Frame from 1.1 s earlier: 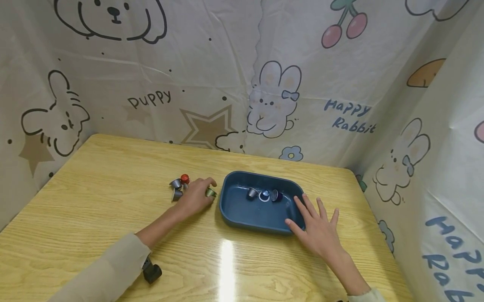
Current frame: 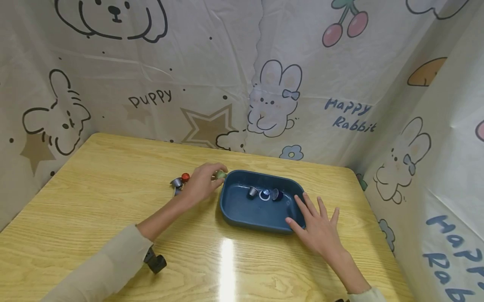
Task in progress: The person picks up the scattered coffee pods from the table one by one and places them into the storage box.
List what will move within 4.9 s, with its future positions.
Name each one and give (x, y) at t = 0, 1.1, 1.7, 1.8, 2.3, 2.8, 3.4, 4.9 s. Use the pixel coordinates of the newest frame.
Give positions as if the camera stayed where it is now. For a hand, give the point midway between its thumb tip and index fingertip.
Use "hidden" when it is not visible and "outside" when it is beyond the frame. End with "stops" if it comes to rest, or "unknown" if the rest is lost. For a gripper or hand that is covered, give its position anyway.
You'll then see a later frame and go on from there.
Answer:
green coffee pod: (221, 174) (244, 187) (246, 191) (246, 192) hidden hidden hidden (241, 194)
left hand: (227, 176) (249, 187) (247, 191) (246, 191) (246, 191) (246, 191) (246, 191) (186, 185)

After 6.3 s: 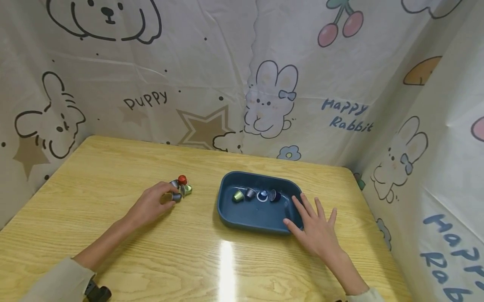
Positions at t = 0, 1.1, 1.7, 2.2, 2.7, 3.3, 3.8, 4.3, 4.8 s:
dark gray coffee pod: (176, 197) (177, 201) (197, 190) (227, 189) (242, 199) (243, 206) (243, 208) (243, 208) hidden
left hand: (179, 198) (181, 203) (201, 192) (229, 192) (244, 201) (245, 206) stops

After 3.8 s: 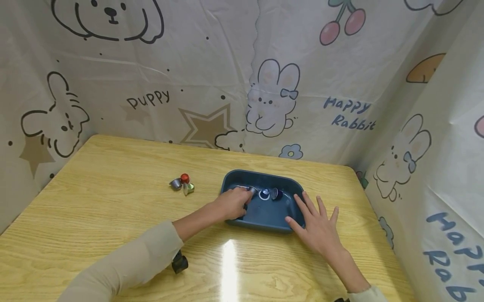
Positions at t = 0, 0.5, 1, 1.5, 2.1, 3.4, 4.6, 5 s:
left hand: (246, 206) (245, 206) (244, 203) (243, 201) (242, 195) (178, 180) stops

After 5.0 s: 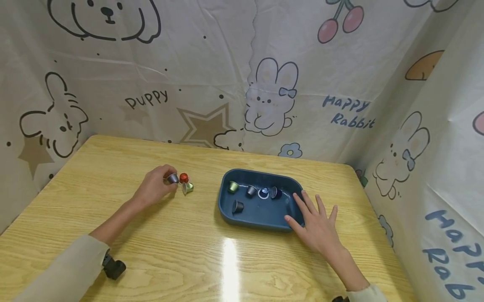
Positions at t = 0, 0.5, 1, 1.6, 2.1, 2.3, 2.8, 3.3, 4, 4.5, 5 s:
silver-purple coffee pod: (172, 179) (183, 174) (205, 172) (231, 176) (246, 188) (249, 191) (251, 199) (250, 203) stops
left hand: (178, 179) (189, 173) (210, 172) (236, 177) (250, 189) (254, 192) (256, 200) (255, 202) (254, 205) stops

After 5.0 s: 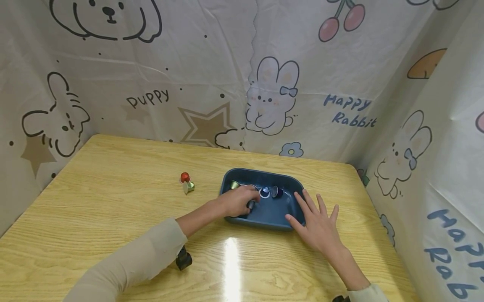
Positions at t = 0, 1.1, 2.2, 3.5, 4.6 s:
red coffee pod: (185, 177) (185, 177) (185, 177) (185, 176) (198, 166)
left hand: (254, 204) (235, 174) (190, 170) (189, 175) (202, 166)

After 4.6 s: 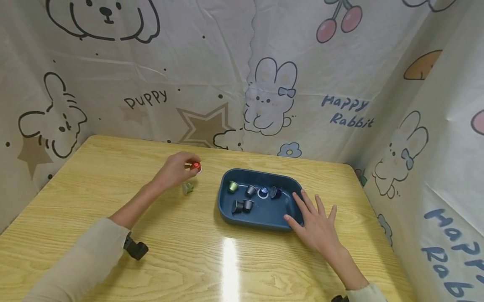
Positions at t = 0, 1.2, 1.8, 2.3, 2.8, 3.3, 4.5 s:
red coffee pod: (196, 167) (240, 179) (253, 190) (262, 196) (263, 200) (262, 201) (261, 204)
left hand: (200, 166) (243, 180) (256, 191) (265, 196) (266, 199) (266, 201) (264, 203)

